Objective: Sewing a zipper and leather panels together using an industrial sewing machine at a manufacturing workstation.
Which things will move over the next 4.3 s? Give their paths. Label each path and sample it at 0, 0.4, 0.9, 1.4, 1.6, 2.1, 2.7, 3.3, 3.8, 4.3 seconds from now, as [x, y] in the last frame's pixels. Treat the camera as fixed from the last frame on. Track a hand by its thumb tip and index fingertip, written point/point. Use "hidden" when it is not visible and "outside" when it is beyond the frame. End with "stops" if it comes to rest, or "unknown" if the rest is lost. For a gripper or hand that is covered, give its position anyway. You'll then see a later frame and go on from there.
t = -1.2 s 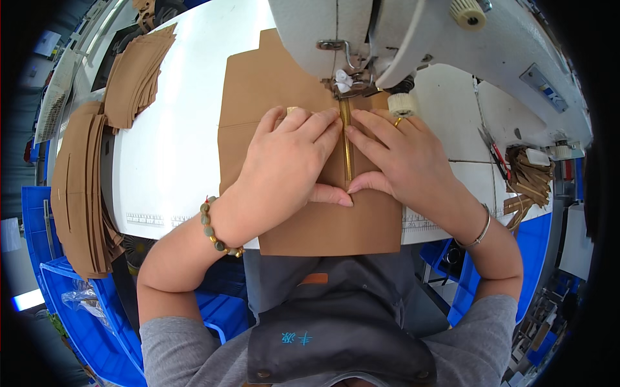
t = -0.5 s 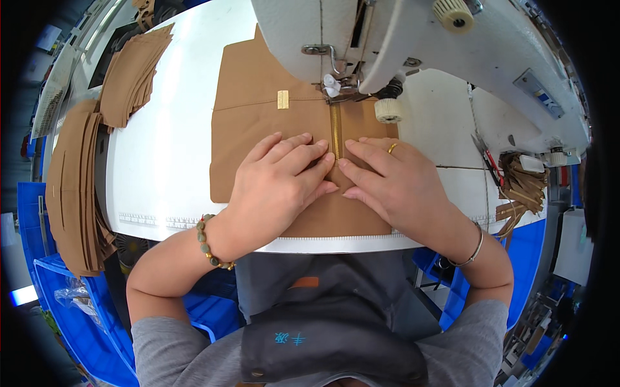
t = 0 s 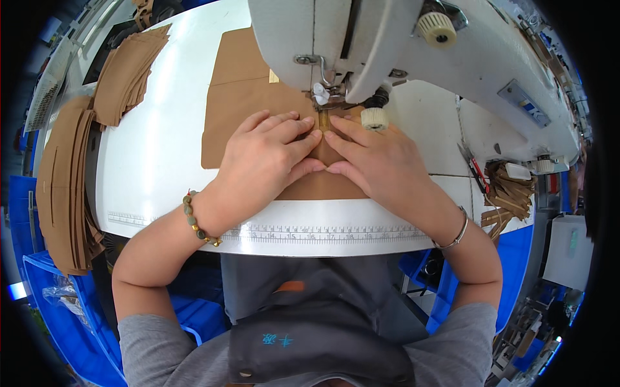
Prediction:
brown leather panel with brass zipper: [294, 103] [289, 97] [287, 98] [286, 93] stops
left hand: [314, 166]/[315, 132] [316, 167]/[313, 127] [318, 172]/[314, 128] [319, 164]/[316, 120] [319, 163]/[316, 118] [319, 160]/[315, 117] [322, 160]/[318, 117] [325, 163]/[321, 119] [324, 161]/[320, 117] [330, 166]/[327, 121]
right hand: [333, 173]/[334, 140] [333, 163]/[333, 127] [330, 169]/[326, 132] [334, 158]/[328, 125] [334, 156]/[328, 124] [336, 155]/[327, 122] [571, 139]/[569, 131] [580, 166]/[573, 158] [580, 161]/[574, 155] [563, 163]/[560, 155]

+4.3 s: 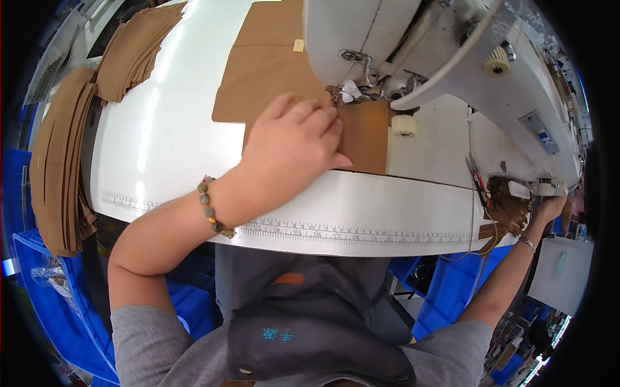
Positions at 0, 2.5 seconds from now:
brown leather panel with brass zipper: [302, 82] [392, 132]
left hand: [340, 164]/[343, 118] [328, 151]/[357, 133]
right hand: [561, 187]/[559, 179] [579, 176]/[579, 170]

